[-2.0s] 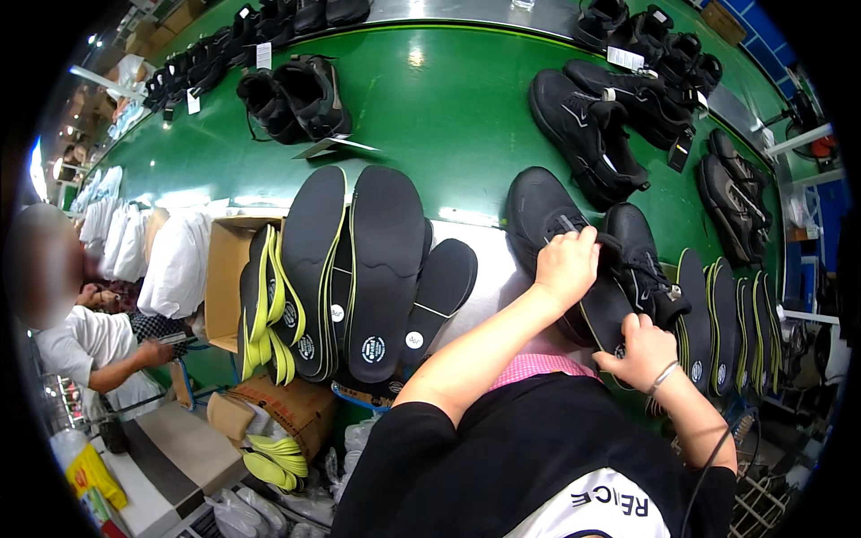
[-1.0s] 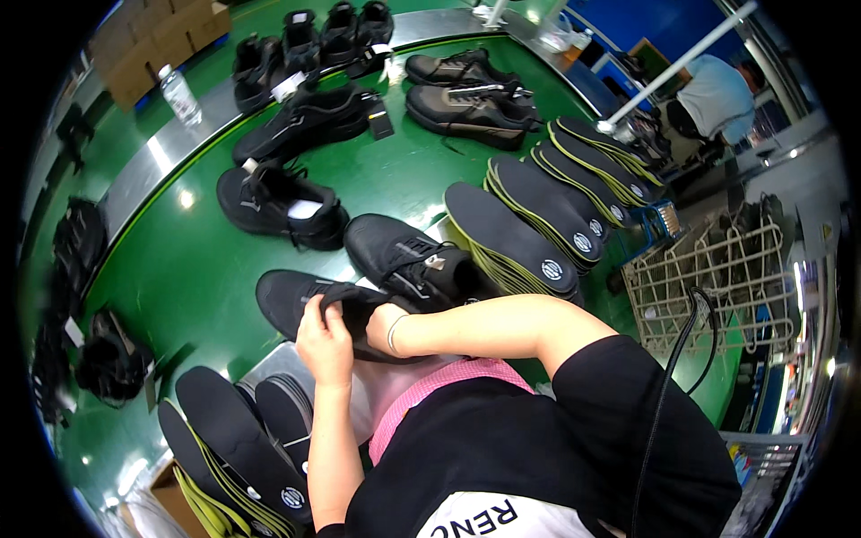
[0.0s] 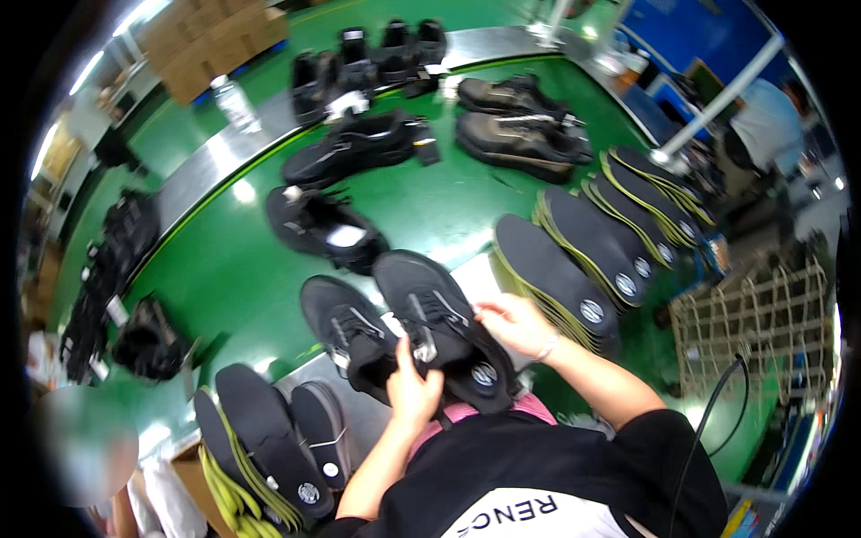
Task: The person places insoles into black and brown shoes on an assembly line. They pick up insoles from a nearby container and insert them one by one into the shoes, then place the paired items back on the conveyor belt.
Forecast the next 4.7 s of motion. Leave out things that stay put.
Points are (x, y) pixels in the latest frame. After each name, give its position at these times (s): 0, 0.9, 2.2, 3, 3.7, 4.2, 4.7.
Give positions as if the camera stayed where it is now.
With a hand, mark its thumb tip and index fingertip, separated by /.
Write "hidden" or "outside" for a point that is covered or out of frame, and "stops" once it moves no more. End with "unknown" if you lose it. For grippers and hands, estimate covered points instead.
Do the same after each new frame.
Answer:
black shoe: (350, 336) (185, 288) (184, 300) stops
black shoe: (444, 330) (244, 276) (226, 279) stops
black shoe: (350, 148) (350, 148) (431, 302) (439, 306) stops
left hand: (431, 371)/(397, 336) (238, 284)/(208, 278) (458, 343)/(426, 307) (436, 295)/(408, 271) (436, 291)/(409, 269) (436, 291)/(407, 267) (377, 377)/(325, 343)
right hand: (481, 317)/(474, 307) (350, 208)/(353, 199) (457, 314)/(438, 287) (440, 284)/(432, 284) (447, 292)/(434, 283) (448, 289)/(437, 283) (441, 331)/(418, 286)

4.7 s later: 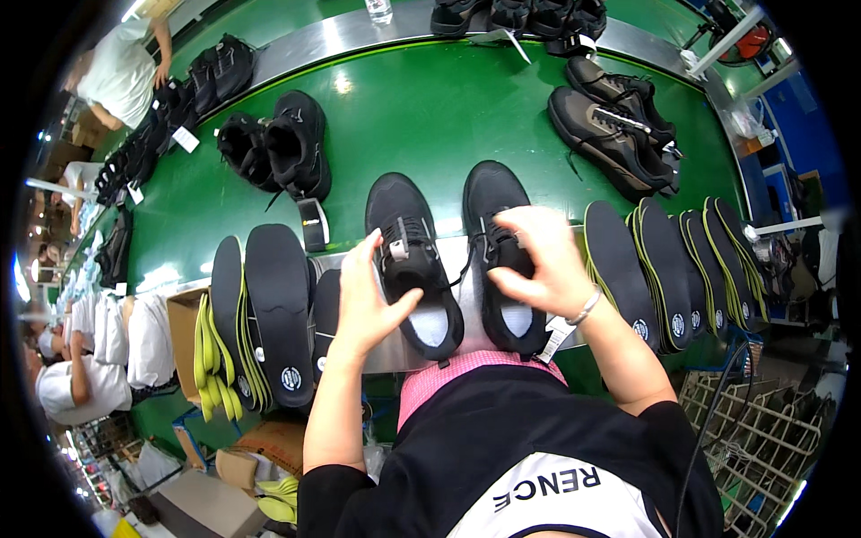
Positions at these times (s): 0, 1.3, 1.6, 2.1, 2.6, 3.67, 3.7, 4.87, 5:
black shoe: (412, 262) (425, 268) (425, 268) (428, 286) (428, 286) hidden hidden hidden hidden
black shoe: (503, 253) (526, 252) (526, 252) (526, 252) hidden hidden hidden hidden hidden
small bundle of yellow insoles: hidden (281, 513) (281, 513) (281, 513) (281, 513) outside outside (276, 467) (270, 465)
left hand: (414, 291)/(380, 234) (421, 254)/(399, 228) (425, 248)/(400, 226) (387, 410)/(378, 406) (328, 511)/(334, 512) outside/(316, 526) outside/(317, 526) (300, 511)/(292, 522) (302, 511)/(296, 524)
right hand: (500, 275)/(501, 220) (430, 251)/(430, 236) (432, 245)/(429, 224) (456, 231)/(444, 201) (359, 471)/(353, 457) (332, 531)/outside (333, 532)/outside (290, 462)/(270, 443) (283, 463)/(265, 446)

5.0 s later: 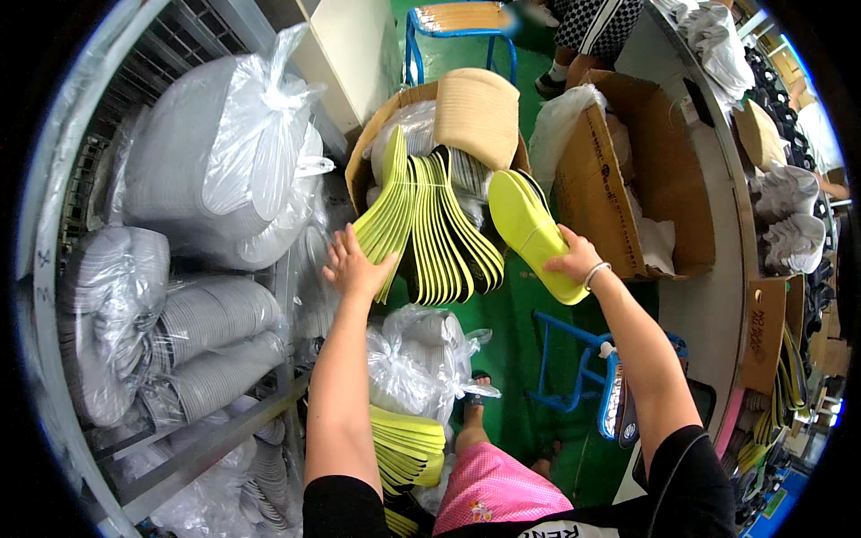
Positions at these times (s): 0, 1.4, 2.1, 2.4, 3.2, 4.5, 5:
small bundle of yellow insoles: (537, 237) (500, 220) stops
thick bundle of black and yellow insoles: (359, 536) (359, 536) (359, 536) (379, 537) (384, 525) outside outside
fanned bundle of yellow insoles: (401, 448) (401, 448) (367, 434) (372, 433) (372, 433) (372, 433) (367, 420)
thin bundle of yellow insoles: (364, 498) (364, 498) (347, 485) (361, 500) stops
thin white elastic band: hidden hidden outside outside (377, 535) outside outside
left hand: (393, 258)/(348, 226) (336, 488)/(322, 485) (388, 500)/(353, 499) (381, 535)/outside (398, 524)/outside outside outside
right hand: (542, 270)/(556, 229) (494, 415)/(493, 391) (404, 432)/(396, 396) (453, 426)/(445, 400) (524, 483)/(518, 466) outside/(377, 523) (362, 433)/(371, 379)

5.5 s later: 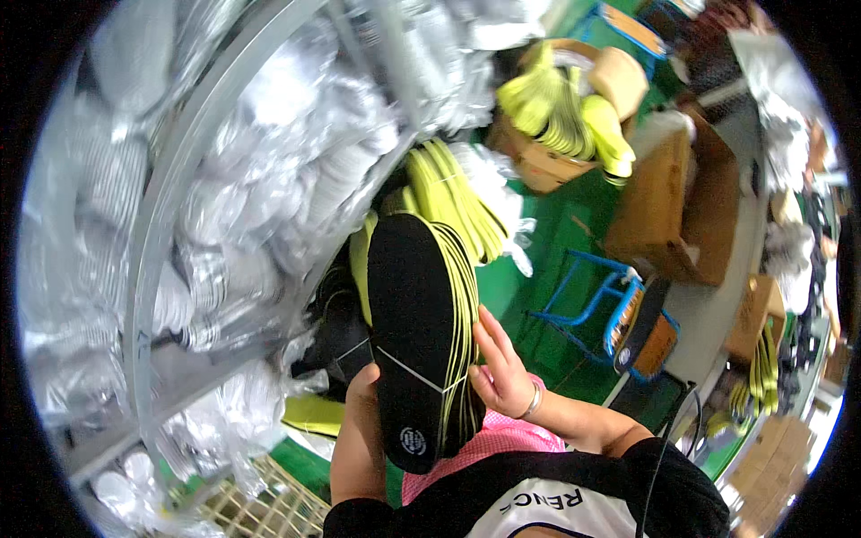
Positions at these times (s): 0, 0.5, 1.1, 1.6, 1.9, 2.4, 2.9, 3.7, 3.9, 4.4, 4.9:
thick bundle of black and yellow insoles: (421, 339) (582, 389) (615, 400) (652, 403) (661, 372) (658, 362) (659, 363) (656, 360) (662, 360) (651, 357) (651, 357)
thin white elastic band: (420, 377) (609, 403) hidden hidden hidden hidden hidden hidden hidden hidden hidden
left hand: (379, 362)/(407, 333) (554, 407)/(563, 363) (608, 402)/(593, 339) (668, 395)/(645, 358) (675, 369)/(653, 340) (667, 349)/(650, 331) (673, 334)/(675, 322) (564, 369)/(563, 357) (377, 363)/(347, 366) (353, 352)/(333, 347) (315, 335)/(332, 336)
right hand: (467, 370)/(472, 326) (646, 421)/(642, 423) (653, 434)/(640, 392) (678, 401)/(676, 387) (677, 374)/(673, 367) (674, 358)/(674, 351) (673, 359)/(671, 352) (684, 357)/(687, 357) (688, 364)/(701, 365) (618, 376)/(636, 356) (372, 384)/(380, 359)

